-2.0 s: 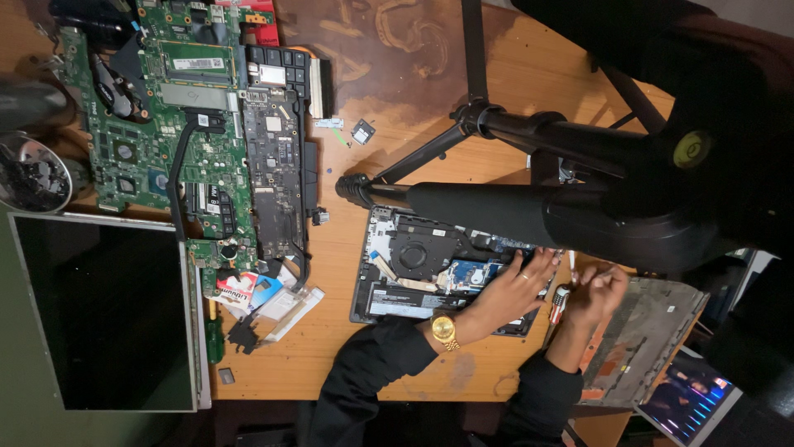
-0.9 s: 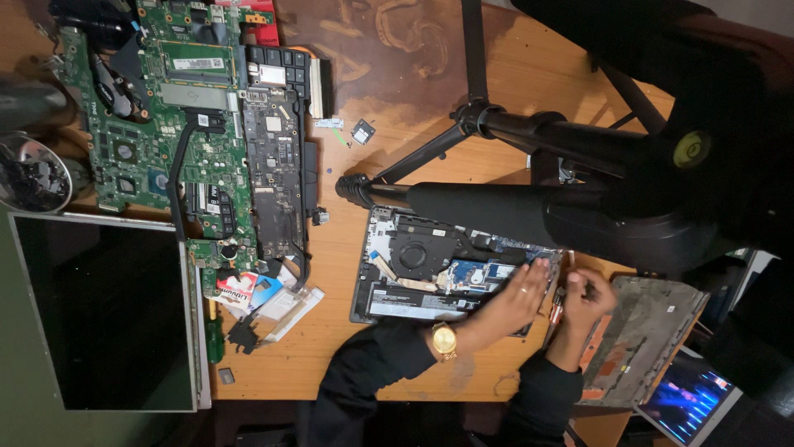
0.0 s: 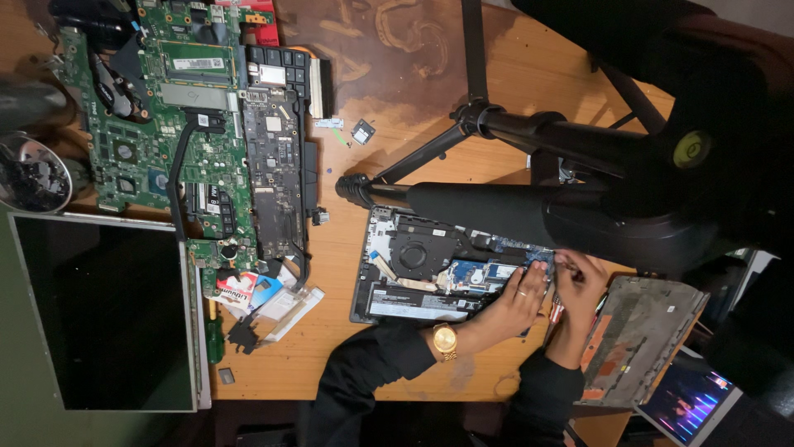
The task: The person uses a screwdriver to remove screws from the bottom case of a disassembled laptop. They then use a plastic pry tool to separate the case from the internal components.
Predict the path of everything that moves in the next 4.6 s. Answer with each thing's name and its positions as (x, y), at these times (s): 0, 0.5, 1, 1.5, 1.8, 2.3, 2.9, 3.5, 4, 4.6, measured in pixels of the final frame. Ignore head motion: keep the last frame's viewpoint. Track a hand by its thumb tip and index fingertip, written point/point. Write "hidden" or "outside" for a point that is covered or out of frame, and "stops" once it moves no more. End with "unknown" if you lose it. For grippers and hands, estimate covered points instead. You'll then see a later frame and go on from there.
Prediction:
thin white pry tool: hidden hidden (618, 277) (571, 278) (583, 282) hidden hidden hidden hidden hidden
left hand: (543, 319)/(541, 274) (544, 318)/(541, 274) (520, 299)/(548, 271) (531, 298)/(543, 278) (531, 299)/(540, 278) (533, 300)/(544, 281) (534, 301)/(545, 281) (533, 298)/(542, 277) (532, 298)/(541, 277) (542, 285)/(550, 271)
right hand: (562, 261)/(562, 249) (626, 328)/(629, 283) (674, 341)/(628, 291) (605, 303)/(574, 277) (600, 300)/(586, 275) (607, 295)/(603, 284) (591, 253)/(588, 257) (584, 254)/(578, 260) (585, 249)/(578, 252) (592, 251)/(592, 262)

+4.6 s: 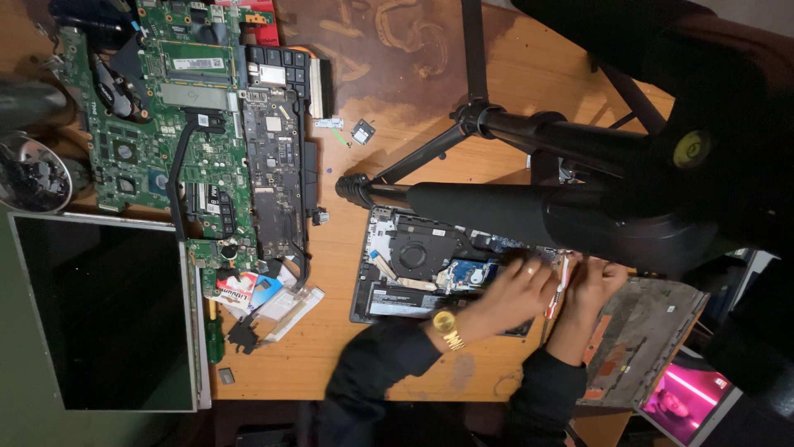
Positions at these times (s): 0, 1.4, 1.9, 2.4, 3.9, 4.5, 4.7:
left hand: (542, 285)/(551, 271) (564, 254)/(551, 250) (561, 254)/(547, 255) (575, 257)/(560, 259) (572, 255)/(572, 248) (572, 260)/(555, 261) (573, 260)/(566, 255)
right hand: (592, 251)/(592, 262) (596, 250)/(588, 252) (598, 248)/(593, 243) (597, 252)/(594, 270) (602, 253)/(607, 242) stops

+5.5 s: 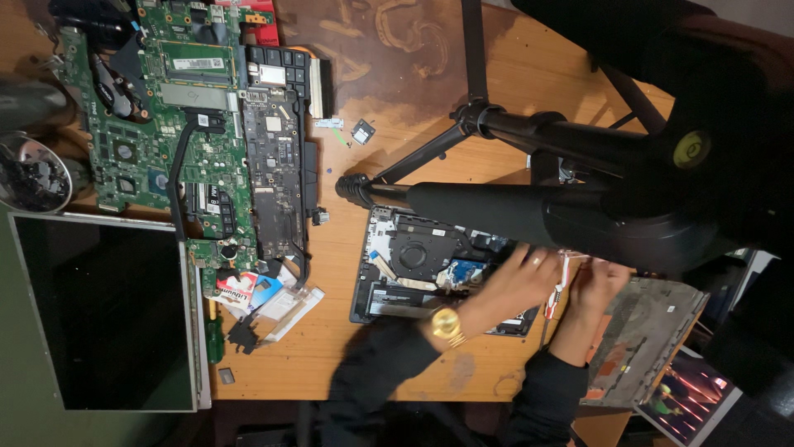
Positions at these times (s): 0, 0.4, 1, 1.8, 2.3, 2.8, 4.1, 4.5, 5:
red and white screwdriver: (551, 303) (551, 303) (551, 303) (551, 303) hidden hidden (642, 352) (623, 383) (620, 365)
thin white pry tool: hidden (587, 267) (590, 275) (577, 281) hidden hidden hidden hidden hidden
left hand: (539, 274)/(548, 259) (450, 313)/(455, 291) (446, 322)/(444, 287) (445, 319)/(443, 289) (443, 318)/(442, 289) (427, 303)/(421, 292) (530, 296)/(540, 287) (551, 314)/(557, 311) (536, 307)/(551, 310)
right hand: (597, 253)/(604, 237) (590, 263)/(589, 266) (578, 285)/(590, 276) (588, 290)/(593, 287) (507, 301)/(515, 292) (522, 324)/(517, 306) (611, 351)/(636, 352) (623, 389)/(611, 364) (613, 365)/(612, 343)

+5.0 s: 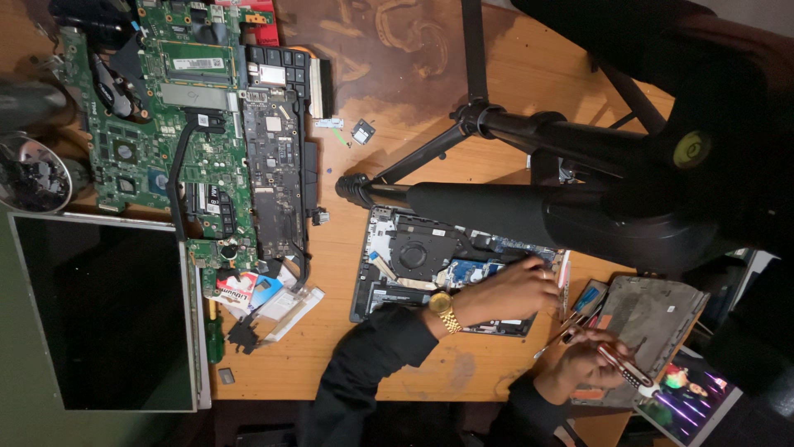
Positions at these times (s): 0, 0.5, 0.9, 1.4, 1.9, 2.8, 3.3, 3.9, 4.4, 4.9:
right hand: (614, 365)/(613, 343) (567, 321)/(569, 315) (569, 326)/(570, 316) (572, 325)/(575, 316) (573, 325)/(575, 314) (571, 335)/(575, 329) stops

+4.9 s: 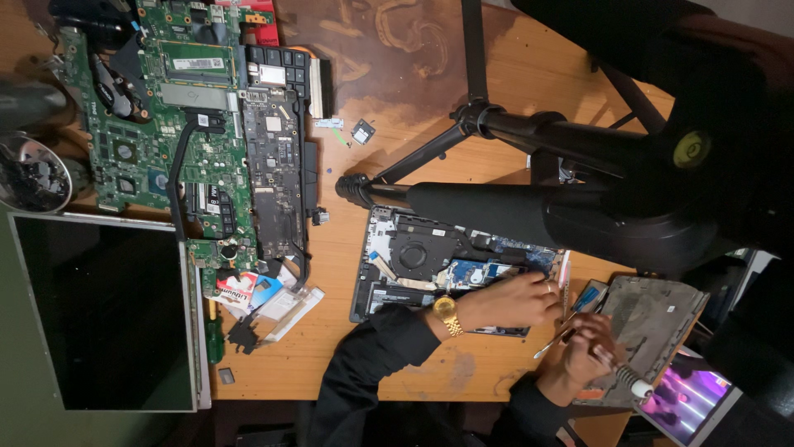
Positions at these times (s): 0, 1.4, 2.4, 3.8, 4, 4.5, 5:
red and white screwdriver: (615, 365) (691, 407) (636, 354) (644, 378) (657, 392) (685, 401) (648, 351)
left hand: (541, 312)/(553, 306) (562, 327)/(575, 323) (544, 304)/(563, 301) (550, 307)/(565, 302) (548, 301)/(560, 297) (574, 342)/(583, 338) (562, 313)/(569, 309)
right hand: (574, 334)/(579, 332) (655, 377)/(650, 360) (588, 324)/(594, 315) (594, 339)/(604, 332) (618, 355)/(628, 346) (641, 352)/(644, 343) (604, 311)/(609, 307)

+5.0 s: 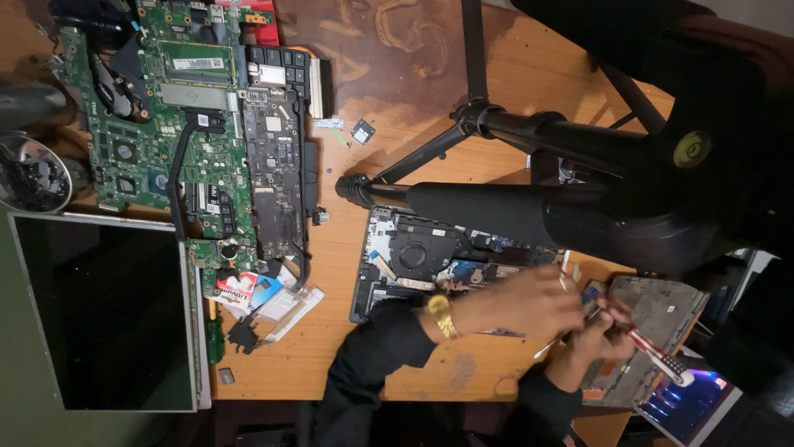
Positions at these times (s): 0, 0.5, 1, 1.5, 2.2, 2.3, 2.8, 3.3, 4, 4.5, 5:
red and white screwdriver: (649, 350) (639, 330) (635, 329) (633, 326) (627, 334) (623, 334) (637, 331) (634, 331) (636, 331) (656, 352) (671, 399)
left hand: (563, 312)/(570, 308) (551, 273)/(573, 269) (561, 279)/(573, 276) (560, 280)/(573, 275) (559, 276)/(573, 268) (558, 280)/(572, 269) (558, 280)/(570, 271) (553, 278)/(572, 266) (551, 275)/(564, 266) (555, 275)/(559, 262) (548, 287)/(562, 282)
right hand: (605, 311)/(610, 306) (599, 296)/(600, 292) (595, 297)/(600, 288) (586, 295)/(594, 290) (584, 298)/(591, 295) (585, 299)/(589, 293) (588, 299)/(597, 295) (583, 295)/(597, 291) (585, 294)/(592, 286) (595, 308)/(597, 298) (629, 339)/(636, 334)

